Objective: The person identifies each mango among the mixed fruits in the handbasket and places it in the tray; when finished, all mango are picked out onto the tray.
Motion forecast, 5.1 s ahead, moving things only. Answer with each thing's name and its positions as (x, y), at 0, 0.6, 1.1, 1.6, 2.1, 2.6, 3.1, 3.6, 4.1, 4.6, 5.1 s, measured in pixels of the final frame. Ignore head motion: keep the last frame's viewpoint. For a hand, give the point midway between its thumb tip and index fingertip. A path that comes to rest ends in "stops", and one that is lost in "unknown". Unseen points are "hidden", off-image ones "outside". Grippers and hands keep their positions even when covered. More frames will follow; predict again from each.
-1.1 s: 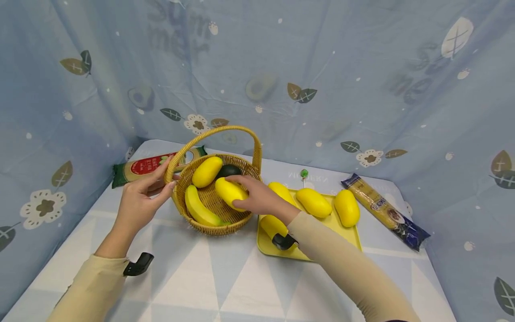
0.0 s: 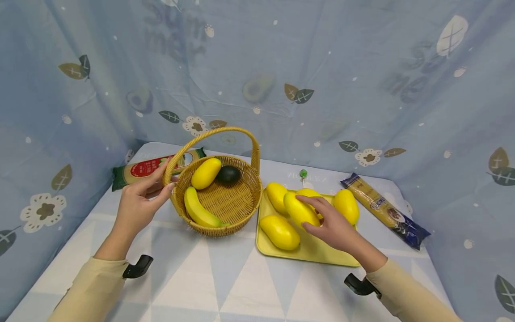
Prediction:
yellow mango: (301, 210) (315, 231) (314, 233) (313, 234) stops
right hand: (297, 211) (310, 230) (310, 231) (310, 230) (309, 228) (304, 220) (282, 205) (244, 187) (216, 172) (201, 171) (197, 176)

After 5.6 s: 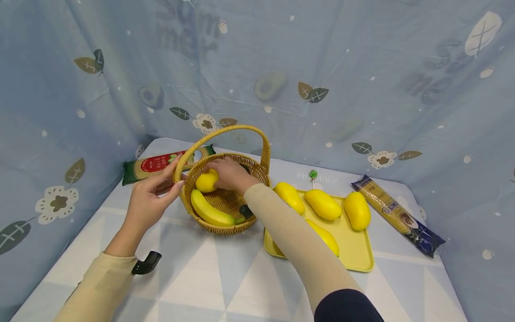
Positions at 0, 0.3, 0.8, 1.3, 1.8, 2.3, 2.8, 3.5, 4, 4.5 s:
yellow mango: (209, 180) (209, 183) (213, 184) (222, 185) (243, 190) (273, 199) (316, 209) (357, 232) (356, 243) (356, 245)
right hand: (206, 180) (205, 183) (209, 185) (219, 184) (240, 190) (270, 198) (312, 209) (354, 232) (353, 242) (355, 241)

